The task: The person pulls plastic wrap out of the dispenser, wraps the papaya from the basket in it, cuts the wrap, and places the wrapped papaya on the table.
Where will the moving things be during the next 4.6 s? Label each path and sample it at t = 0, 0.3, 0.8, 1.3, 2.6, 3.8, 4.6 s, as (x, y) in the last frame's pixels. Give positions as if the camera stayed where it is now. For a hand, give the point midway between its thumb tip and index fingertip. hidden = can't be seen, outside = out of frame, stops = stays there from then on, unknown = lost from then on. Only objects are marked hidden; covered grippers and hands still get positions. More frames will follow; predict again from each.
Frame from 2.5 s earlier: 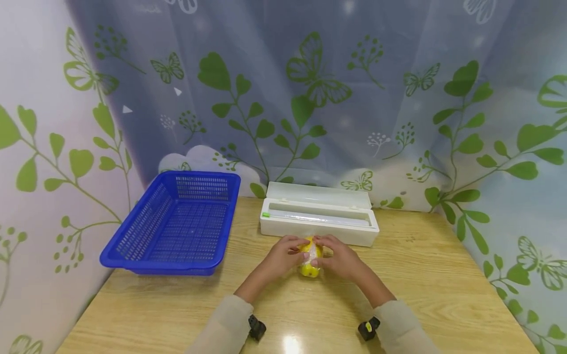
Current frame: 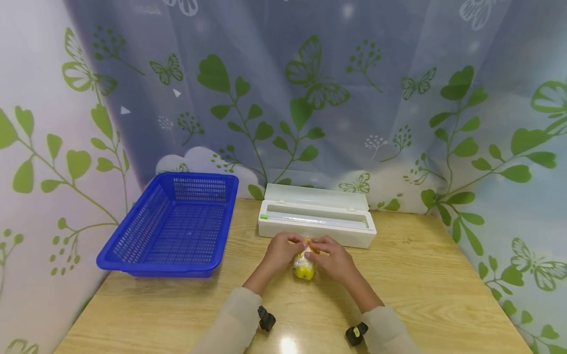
left hand: (305, 241) (306, 241) (308, 246) stops
right hand: (306, 244) (307, 245) (315, 247) (319, 260) (310, 284) (309, 278) (311, 264)

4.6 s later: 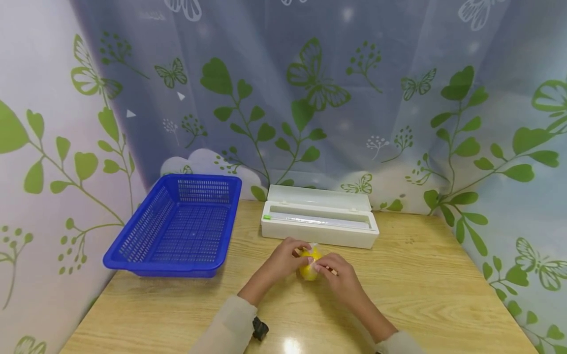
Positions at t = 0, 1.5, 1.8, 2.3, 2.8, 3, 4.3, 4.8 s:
right hand: (313, 264) (311, 261) (311, 263) (311, 257) (311, 254) (311, 255) (313, 253) (315, 252)

